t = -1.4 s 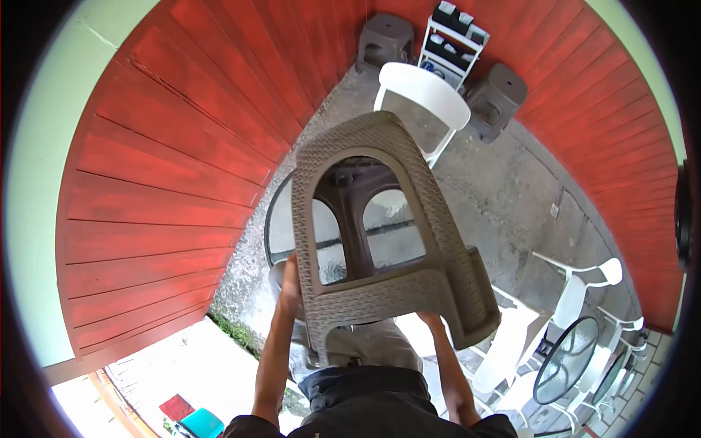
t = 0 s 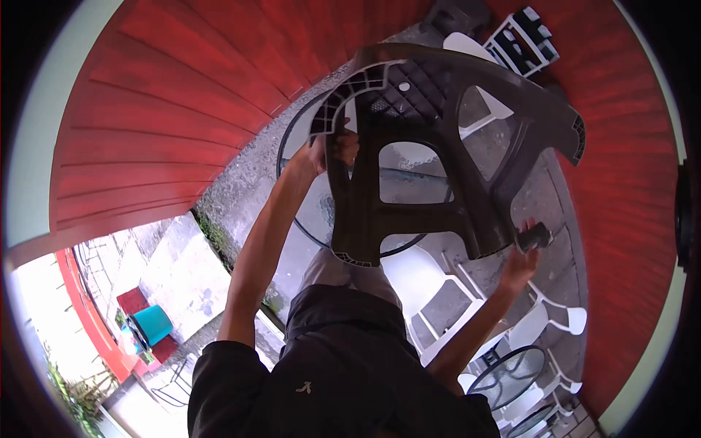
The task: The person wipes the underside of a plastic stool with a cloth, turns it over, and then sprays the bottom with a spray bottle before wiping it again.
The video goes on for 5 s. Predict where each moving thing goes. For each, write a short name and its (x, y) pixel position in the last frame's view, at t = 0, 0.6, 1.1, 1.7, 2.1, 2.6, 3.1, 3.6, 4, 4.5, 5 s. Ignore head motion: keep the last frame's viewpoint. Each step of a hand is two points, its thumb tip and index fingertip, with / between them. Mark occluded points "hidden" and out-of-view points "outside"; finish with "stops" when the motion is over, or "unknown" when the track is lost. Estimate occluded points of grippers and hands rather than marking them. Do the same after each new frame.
brown plastic stool: (433, 148) (390, 160) (382, 171) (379, 176) (385, 167) stops
folded dark gray cloth: (533, 237) (532, 231) (515, 221) (514, 226) (518, 227) (526, 176) (561, 189) (559, 226) (553, 216) (541, 199) (523, 174)
clear spray bottle with blue nozzle: hidden hidden hidden hidden hidden (443, 111) (443, 111) (463, 118) (572, 198) (619, 290) (361, 163)
left hand: (349, 116)/(332, 140) (286, 138)/(290, 160) (275, 140)/(286, 150) (276, 143)/(290, 144) (254, 153)/(283, 150) (412, 282)/(404, 276) (472, 136)/(446, 131) (467, 118)/(460, 113) (575, 185)/(561, 186) (625, 271)/(636, 246) (386, 126)/(385, 103)
right hand: (535, 246)/(536, 226) (535, 238)/(535, 214) (512, 221)/(519, 214) (510, 228)/(518, 230) (518, 233)/(522, 225) (532, 175)/(525, 170) (565, 187)/(559, 185) (561, 226)/(558, 223) (544, 175)/(535, 174) (536, 186)/(521, 188) (527, 172)/(518, 164)

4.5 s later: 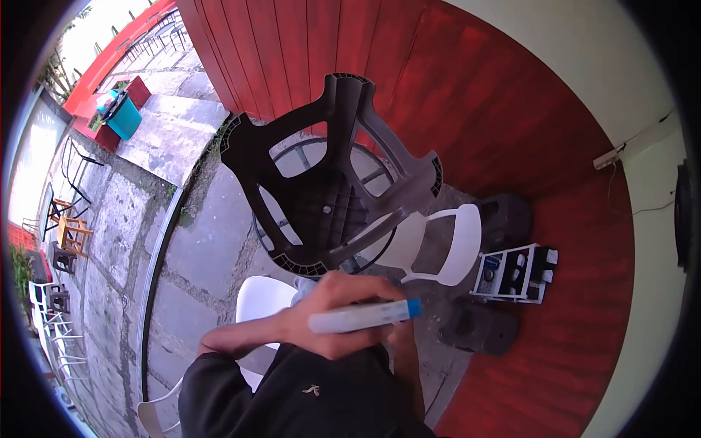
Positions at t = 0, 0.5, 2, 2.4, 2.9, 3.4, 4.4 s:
folded dark gray cloth: (400, 337) (400, 292) (387, 302) (387, 298) (391, 298) (394, 294) (397, 293)
clear spray bottle with blue nozzle: (356, 326) (316, 144) (308, 187) (298, 179) (299, 173) (308, 175) (225, 198)
left hand: (379, 327)/(405, 303) (343, 143)/(356, 138) (330, 201)/(327, 200) (319, 199)/(318, 195) (332, 161)/(325, 162) (331, 162)/(323, 161) (201, 169)/(194, 149)
right hand: (395, 293)/(384, 284) (403, 291)/(404, 285) (387, 301)/(391, 297) (386, 298)/(390, 293) (391, 297)/(394, 292) (392, 294)/(396, 288) (395, 291)/(396, 285)

